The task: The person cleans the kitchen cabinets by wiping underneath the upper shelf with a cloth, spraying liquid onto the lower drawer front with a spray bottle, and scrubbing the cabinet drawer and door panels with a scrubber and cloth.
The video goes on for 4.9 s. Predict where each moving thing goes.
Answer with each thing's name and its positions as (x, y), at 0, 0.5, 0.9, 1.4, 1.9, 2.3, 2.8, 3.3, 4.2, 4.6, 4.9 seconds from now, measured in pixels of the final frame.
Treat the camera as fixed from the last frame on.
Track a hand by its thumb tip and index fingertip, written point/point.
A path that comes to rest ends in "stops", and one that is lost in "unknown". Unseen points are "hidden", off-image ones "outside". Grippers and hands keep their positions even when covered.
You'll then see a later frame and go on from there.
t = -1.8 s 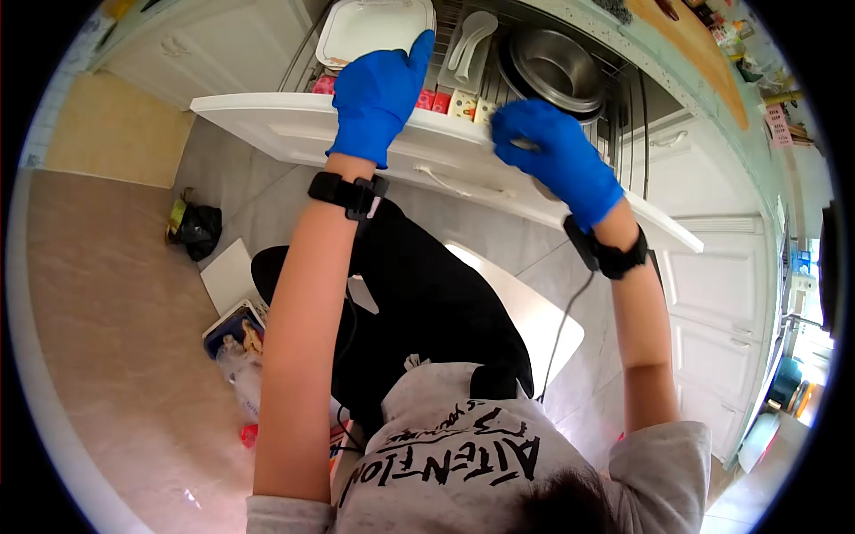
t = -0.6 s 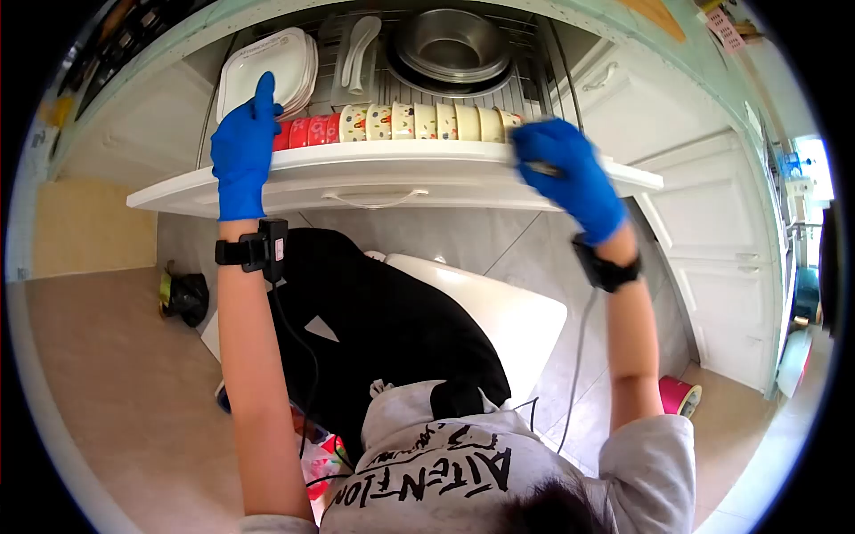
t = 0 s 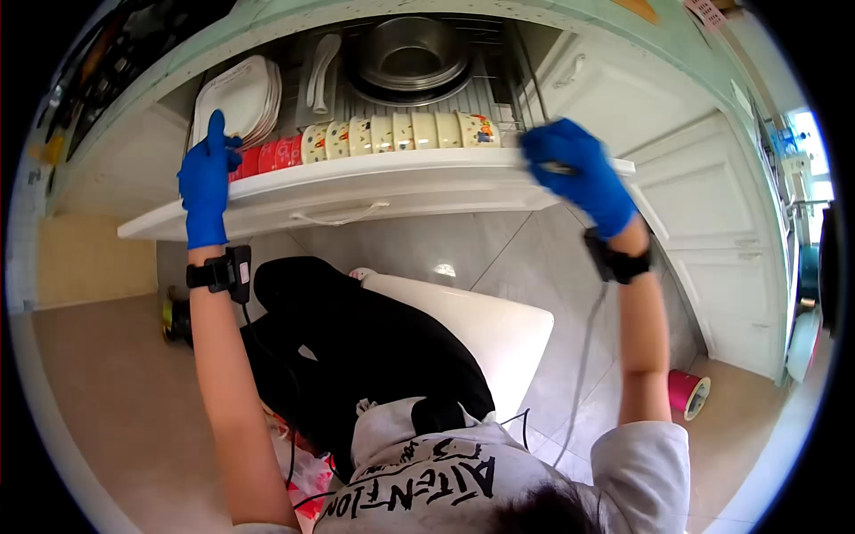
white cabinet drawer with dish rack: (341, 192) (345, 188) (346, 184) (343, 183) (340, 134) (334, 136) (341, 139) (337, 140) (308, 143) (331, 142) (314, 135)
beige cleaning cloth: (558, 170) (644, 183) (645, 205) (576, 250) (505, 238) (378, 151) (311, 109) (439, 106) (329, 175) (336, 156) (297, 194)
white spray bottle with orange nozzle: hidden (239, 16) (239, 16) (239, 16) (239, 16) (239, 16) (239, 16) (239, 16) outside (339, 25) (456, 174)
left hand: (218, 115)/(235, 139) (203, 131)/(215, 123) (200, 121)/(222, 134) (284, 205)/(292, 190) (352, 160)/(342, 157) (352, 161)/(344, 167) (349, 161)/(340, 159) (342, 168)/(335, 163) (311, 168)/(326, 154) (319, 144)/(335, 134) (272, 189)/(293, 172)
right hand: (528, 162)/(525, 152) (629, 171)/(627, 160) (661, 191)/(661, 183) (600, 235)/(595, 230) (532, 228)/(516, 214) (390, 171)/(372, 150) (328, 141)/(283, 138) (443, 124)/(420, 89) unknown

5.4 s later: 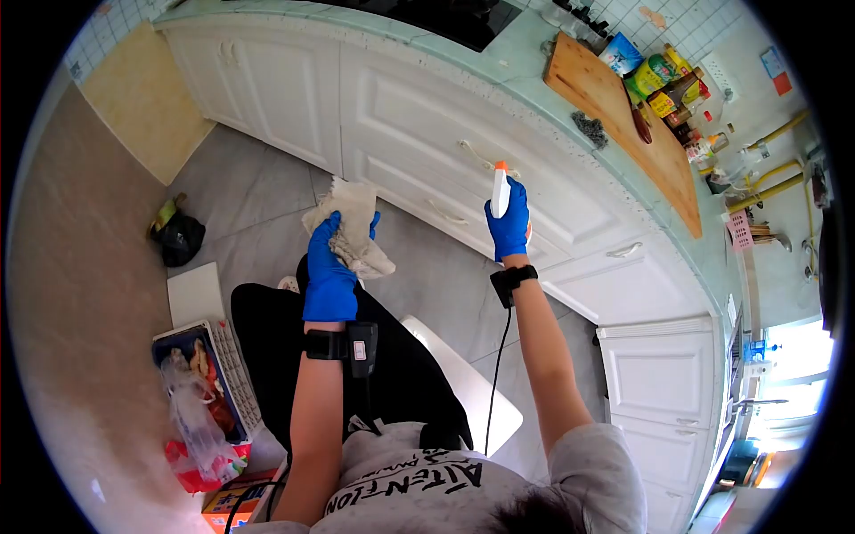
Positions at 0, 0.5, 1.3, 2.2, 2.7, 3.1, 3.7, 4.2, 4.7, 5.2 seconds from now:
white cabinet drawer with dish rack: (486, 152) (486, 152) (488, 153) (490, 161) (491, 176) (486, 195) (486, 195) (473, 192) (477, 182) (477, 182)
beige cleaning cloth: (351, 227) (385, 242) (499, 170) (485, 184) (473, 202) (515, 60) (506, 57) (512, 63) stops
white spray bottle with orange nozzle: (505, 207) (508, 193) (538, 270) (541, 260) (519, 231) (504, 257) (501, 260) (480, 259) (494, 232) (502, 236)
left hand: (336, 209)/(348, 195) (373, 226)/(384, 219) (492, 176)/(484, 161) (486, 191)/(482, 165) (479, 203)/(475, 179) (545, 57)/(532, 56) (531, 32)/(506, 12) (442, 225)/(439, 187) (434, 209)/(433, 217) (424, 203)/(441, 216)
right hand: (490, 196)/(503, 175) (494, 187)/(507, 169) (528, 258)/(537, 236) (538, 250)/(546, 229) (523, 222)/(530, 199) (506, 246)/(516, 223) (506, 249)/(518, 223) (474, 249)/(489, 227) (482, 227)/(492, 210) (490, 225)/(499, 207)

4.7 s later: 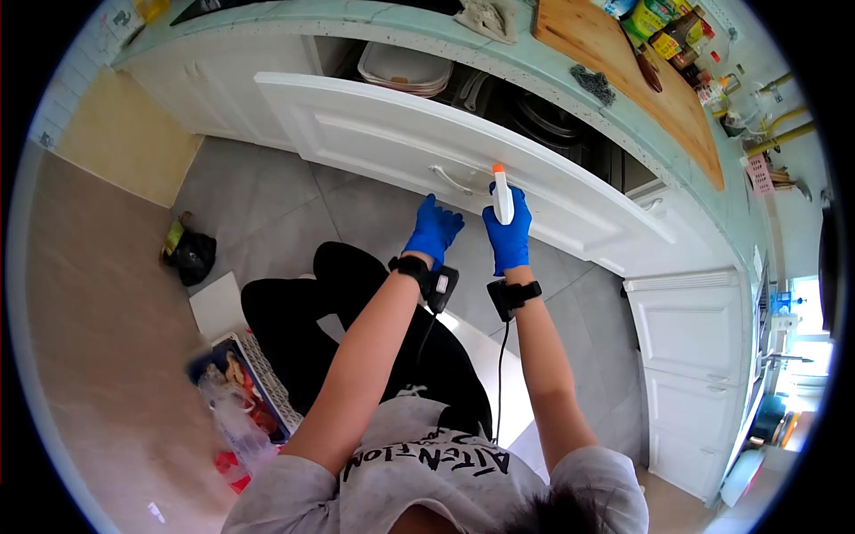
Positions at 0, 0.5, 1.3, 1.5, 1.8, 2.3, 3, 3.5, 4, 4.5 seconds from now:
white spray bottle with orange nozzle: (504, 206) (512, 210) (497, 200) (562, 237) (464, 196) (518, 225) (656, 254) (723, 169) stops
steel wool scrubber: (593, 84) (593, 84) (593, 84) (593, 84) (593, 84) (593, 84) (593, 84) (593, 84) (593, 84) (578, 73)
left hand: (436, 190)/(437, 195) (425, 184)/(446, 192) (376, 202)/(397, 196) (381, 203)/(404, 197) (357, 203)/(380, 193) (350, 190)/(376, 181) (400, 183)/(426, 179) (402, 185)/(429, 183) (410, 190)/(436, 187) (442, 179)/(451, 181)
right hand: (488, 206)/(496, 187) (496, 203)/(503, 183) (484, 193)/(495, 180) (546, 221)/(558, 212) (453, 194)/(463, 175) (513, 207)/(524, 196) (702, 222)/(714, 200) (762, 124)/(777, 143) (753, 136)/(775, 172) (580, 75)/(576, 58)

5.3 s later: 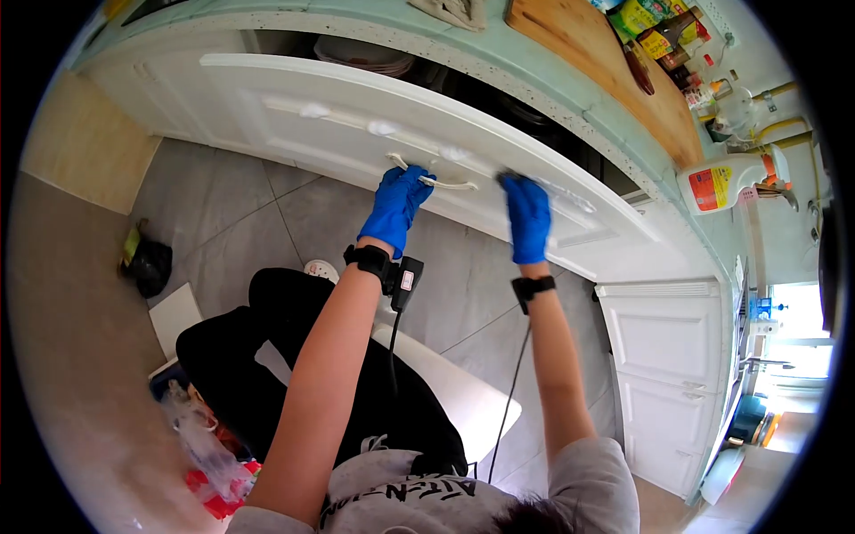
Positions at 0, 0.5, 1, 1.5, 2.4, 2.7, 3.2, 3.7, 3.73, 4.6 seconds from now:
white cabinet drawer with dish rack: (436, 159) (429, 159) (366, 160) (249, 149) (255, 161) (262, 151) stops
steel wool scrubber: (509, 179) (519, 181) (271, 118) (273, 114) (229, 98) (234, 120) (230, 89) (237, 114) (243, 127) hidden
left hand: (415, 164)/(420, 162) (413, 162)/(417, 162) (307, 170)/(314, 163) (237, 143)/(226, 121) (240, 145)/(240, 111) stops
right hand: (514, 193)/(508, 174) (516, 192)/(506, 172) (297, 136)/(266, 124) (290, 128)/(264, 119) (236, 106)/(227, 103) (243, 120)/(234, 113) (233, 109)/(234, 100) (245, 118)/(236, 114) (250, 129)/(244, 125) (258, 150)/(255, 145)

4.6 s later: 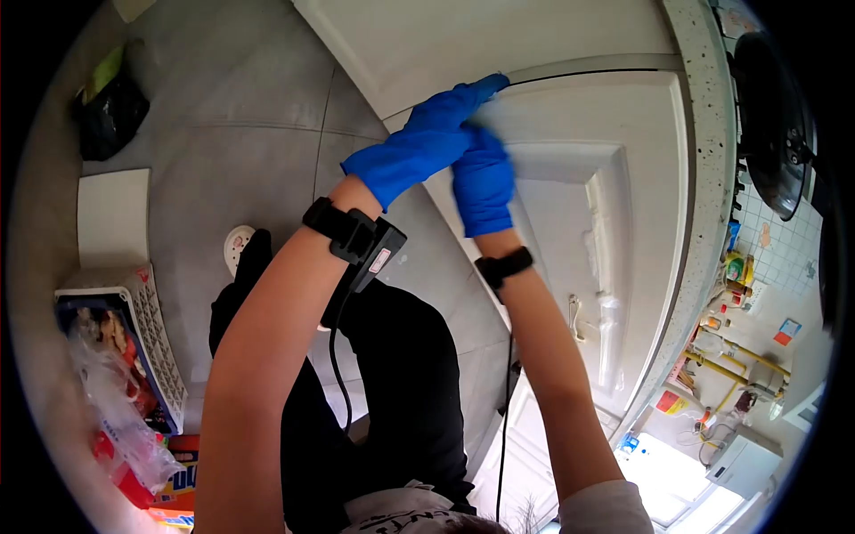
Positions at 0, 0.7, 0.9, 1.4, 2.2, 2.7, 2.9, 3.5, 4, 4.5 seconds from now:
white cabinet drawer with dish rack: (588, 291) (584, 297) (590, 296) (594, 299) (609, 308) (611, 308) (608, 299) (616, 293) (609, 295) (615, 309)
steel wool scrubber: hidden (585, 150) (552, 148) (551, 151) (607, 168) (625, 146) (643, 218) (613, 164) (593, 214) (588, 224)
left hand: (452, 127)/(503, 81) (448, 127)/(500, 80) (441, 126)/(495, 80) (443, 124)/(493, 80) (499, 130)/(492, 82) (503, 124)/(492, 82) (500, 122)/(488, 83) (503, 120)/(493, 83) (499, 120)/(486, 84) (498, 118)/(484, 83)
right hand: (457, 142)/(456, 129) (559, 177)/(550, 153) (547, 170)/(543, 152) (539, 167)/(547, 145) (609, 206)/(601, 176) (617, 175)/(629, 155) (626, 213)/(640, 201) (607, 178)/(611, 175) (580, 232)/(586, 208) (572, 234)/(579, 220)

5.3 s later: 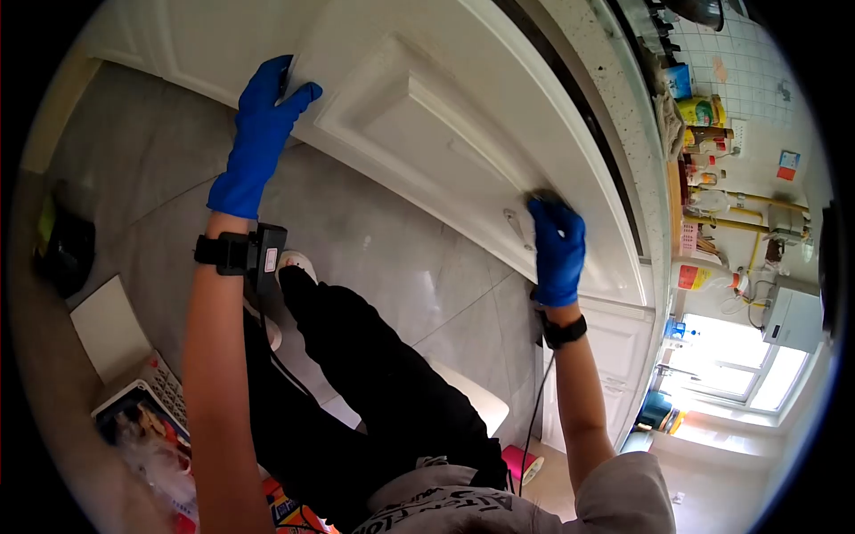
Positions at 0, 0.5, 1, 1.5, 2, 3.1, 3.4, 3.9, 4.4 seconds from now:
white cabinet drawer with dish rack: (514, 207) (524, 208) (526, 201) (531, 216) (535, 216) (532, 203) (529, 208) (529, 210) (516, 201)
steel wool scrubber: (542, 200) (576, 237) (556, 202) (536, 122) (526, 96) (498, 92) (485, 46) (510, 108) (553, 143)
right hand: (538, 210)/(543, 199) (563, 233)/(564, 229) (541, 210)/(545, 199) (534, 163)/(538, 134) (529, 146)/(530, 112) (497, 119)/(492, 101) (505, 102)/(493, 72) (514, 131)/(501, 111) (540, 155)/(531, 131)

